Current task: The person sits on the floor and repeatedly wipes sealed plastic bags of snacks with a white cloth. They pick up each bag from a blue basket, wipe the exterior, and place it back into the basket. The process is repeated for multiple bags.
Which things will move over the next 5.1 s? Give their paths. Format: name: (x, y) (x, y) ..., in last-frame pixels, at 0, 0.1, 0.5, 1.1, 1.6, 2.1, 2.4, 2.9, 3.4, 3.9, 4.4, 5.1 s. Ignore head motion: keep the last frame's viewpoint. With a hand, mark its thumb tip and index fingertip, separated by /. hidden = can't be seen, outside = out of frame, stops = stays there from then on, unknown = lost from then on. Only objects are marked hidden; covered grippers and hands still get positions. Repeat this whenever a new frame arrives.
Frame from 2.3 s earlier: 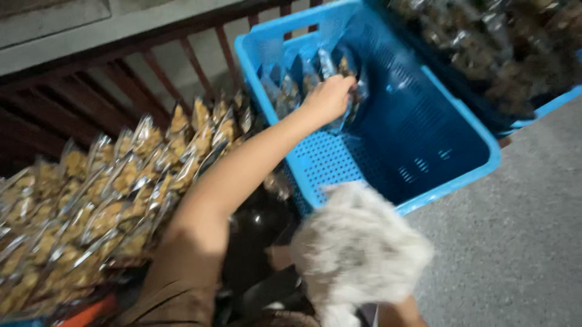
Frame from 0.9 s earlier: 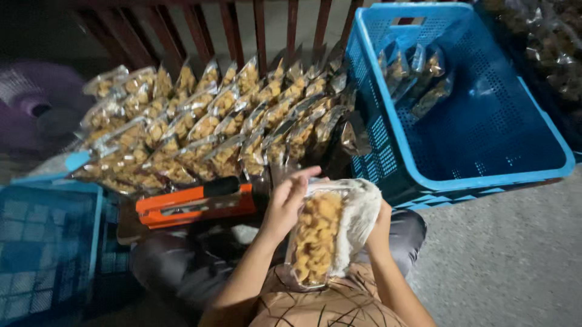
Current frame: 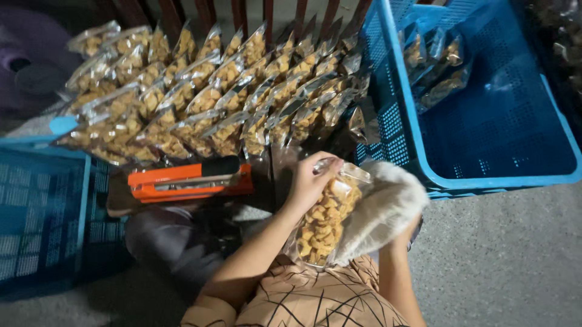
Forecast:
white cloth: (387, 209) (399, 208) (362, 211) (364, 210) (368, 195) (340, 190) (334, 187) (329, 208) (331, 162) (312, 182) (338, 223) (337, 197)
clear bag of yellow snacks: (326, 218) (329, 219) (319, 236) (313, 247) (311, 230) (294, 225) (286, 212) (310, 161) (315, 153) (288, 127) (314, 155) (330, 165)
left hand: (341, 162)/(340, 162) (344, 168)/(343, 164) (356, 179)/(353, 171) (347, 180)/(354, 170) (343, 158)/(349, 154) (335, 161)/(337, 156) (313, 154)/(314, 158) (286, 97)/(291, 98) (310, 155)/(319, 132) (283, 144)/(266, 117) (274, 141)/(291, 131) (331, 194)/(335, 161)
right hand: (381, 182)/(384, 181) (385, 178)/(386, 184) (361, 189)/(373, 175) (358, 199)/(360, 177) (360, 180)/(367, 164) (344, 174)/(338, 149) (342, 182)/(336, 161) (330, 190)/(321, 179) (313, 172)/(331, 134) (291, 196)/(315, 162) (328, 207)/(324, 179) (320, 170)/(343, 136)

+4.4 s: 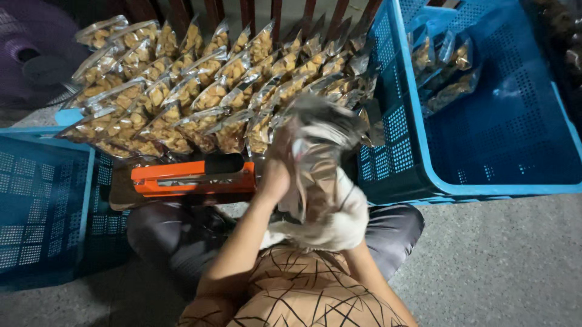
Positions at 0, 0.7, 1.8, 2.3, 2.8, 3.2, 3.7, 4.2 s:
white cloth: (338, 223) (338, 197) (281, 168) (276, 178) (265, 181) (331, 191) (498, 154) (510, 146)
clear bag of yellow snacks: (316, 154) (331, 165) (273, 134) (262, 141) stops
clear bag of yellow snacks: hidden hidden hidden hidden hidden hidden (411, 38) (370, 36)
orange heat sealer: (193, 177) (193, 177) (193, 177) (191, 177) (177, 175) (193, 171) stops
left hand: (275, 139)/(293, 129) (332, 194)/(336, 160) (267, 171)/(273, 153) (258, 174)/(257, 169) (244, 179)/(244, 169) (302, 179)/(301, 172) (438, 59)/(436, 56) (391, 44)/(384, 24)
right hand: (329, 206)/(325, 178) (322, 169)/(345, 136) (279, 162)/(269, 158) (283, 160)/(274, 154) (272, 168)/(262, 162) (347, 179)/(344, 170) outside/(555, 105) (579, 128)/(553, 109)

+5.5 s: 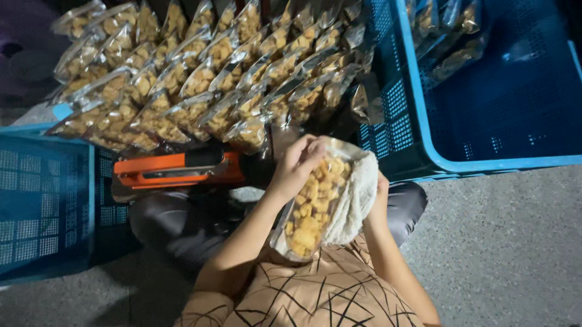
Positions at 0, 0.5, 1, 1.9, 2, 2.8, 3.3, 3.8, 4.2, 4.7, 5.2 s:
white cloth: (356, 195) (382, 171) (339, 171) (347, 171) (362, 157) (364, 172) (345, 141) (315, 176) (321, 188) (332, 180) (297, 171)
clear bag of yellow snacks: (314, 202) (309, 205) (309, 217) (303, 199) (303, 199) (328, 163) (325, 157) (298, 106) (313, 113) (335, 121) (293, 133)
left hand: (325, 149)/(325, 148) (318, 146)/(316, 145) (320, 156)/(323, 151) (317, 144)/(316, 143) (320, 147)/(318, 144) (306, 88)/(312, 97) (330, 150)/(339, 126) (292, 121)/(284, 100) (289, 120)/(288, 111) (330, 158)/(315, 130) (289, 152)/(272, 130)
right hand: (356, 171)/(354, 161) (378, 159)/(382, 148) (333, 162)/(338, 147) (355, 155)/(356, 139) (357, 149)/(365, 129) (360, 163)/(332, 153) (332, 150)/(363, 113) (303, 181)/(320, 150) (326, 181)/(330, 157) (329, 149)/(343, 119) (301, 151)/(295, 142)

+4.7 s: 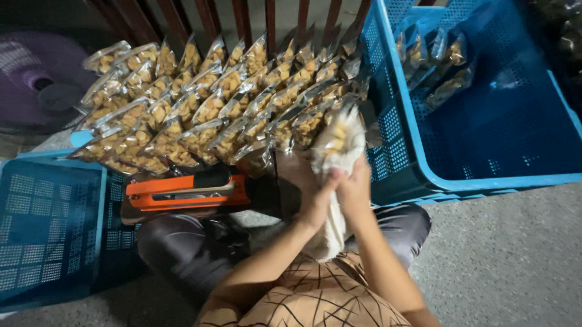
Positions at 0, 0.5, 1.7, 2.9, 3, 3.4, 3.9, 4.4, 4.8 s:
white cloth: (335, 195) (302, 189) (477, 148) (413, 192) (408, 195) (382, 196) (343, 199) (349, 200) (356, 185)
clear bag of yellow snacks: (335, 141) (297, 153) hidden (288, 147) stops
clear bag of yellow snacks: (449, 88) (449, 88) (460, 89) (364, 180) (327, 229) (316, 240) (321, 249) (314, 241) (313, 239)
left hand: (332, 174)/(318, 149) (293, 171)/(277, 151) (500, 75)/(489, 74) (390, 187)/(369, 146) (354, 179)/(335, 146) (324, 172)/(320, 172) (331, 179)/(335, 180) (329, 161)/(337, 160) (326, 160)/(334, 159)
right hand: (331, 166)/(343, 139) (305, 169)/(299, 162) (552, 113)/(545, 113) (407, 192)/(413, 172) (393, 194)/(388, 180) (384, 187)/(378, 176) (354, 190)/(356, 173) (366, 188)/(364, 167) (377, 174)/(371, 163)

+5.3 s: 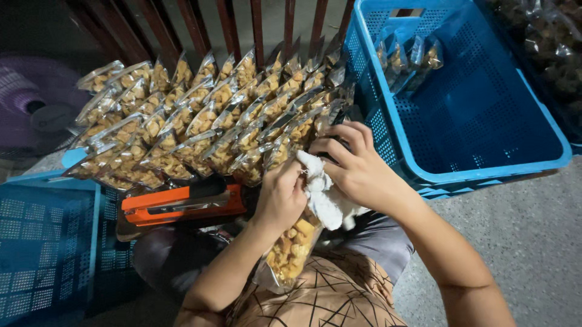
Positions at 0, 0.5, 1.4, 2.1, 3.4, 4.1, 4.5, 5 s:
white cloth: (323, 193) (373, 186) (338, 174) (329, 212) (357, 195) (436, 144) (484, 95) (447, 167)
clear bag of yellow snacks: (291, 247) (322, 196) (312, 183) (307, 154) (316, 153) hidden hidden (308, 153)
clear bag of yellow snacks: (382, 56) (382, 56) (382, 56) (382, 56) (382, 56) (384, 46) (445, 38) (364, 183)
left hand: (300, 175)/(308, 164) (284, 136)/(298, 138) (315, 189)/(318, 160) (294, 158)/(300, 155) (320, 163)/(318, 136) (394, 52)/(387, 52) (445, 42)/(437, 52) (450, 191)/(443, 174)
right hand: (332, 180)/(317, 159) (332, 199)/(331, 181) (312, 182)/(332, 144) (332, 220)/(336, 192) (381, 182)/(377, 172) (468, 55)/(468, 60) (520, 27)/(518, 18) (400, 202)/(404, 169)

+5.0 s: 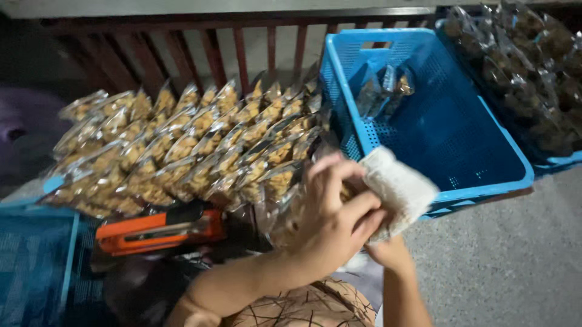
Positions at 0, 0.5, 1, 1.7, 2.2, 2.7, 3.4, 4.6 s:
white cloth: (397, 189) (337, 220) (334, 233) (284, 262) (296, 245) (306, 243) (326, 218) (273, 223)
clear bag of yellow snacks: (314, 204) (275, 270) (276, 266) (270, 295) (280, 289) (277, 280) (265, 237) (258, 269)
left hand: (385, 213)/(377, 196) (283, 201)/(282, 205) (284, 207)/(282, 205) (291, 213)/(286, 205) (282, 214)/(293, 208) (279, 205)/(295, 206) (280, 192)/(281, 187) (285, 205)/(290, 200)
right hand: (355, 223)/(358, 191) (334, 222)/(331, 209) (328, 215)/(311, 208) (299, 238)/(295, 225) (292, 220)/(302, 202) (312, 222)/(313, 210) (325, 201)/(319, 186) (323, 220)/(313, 225)

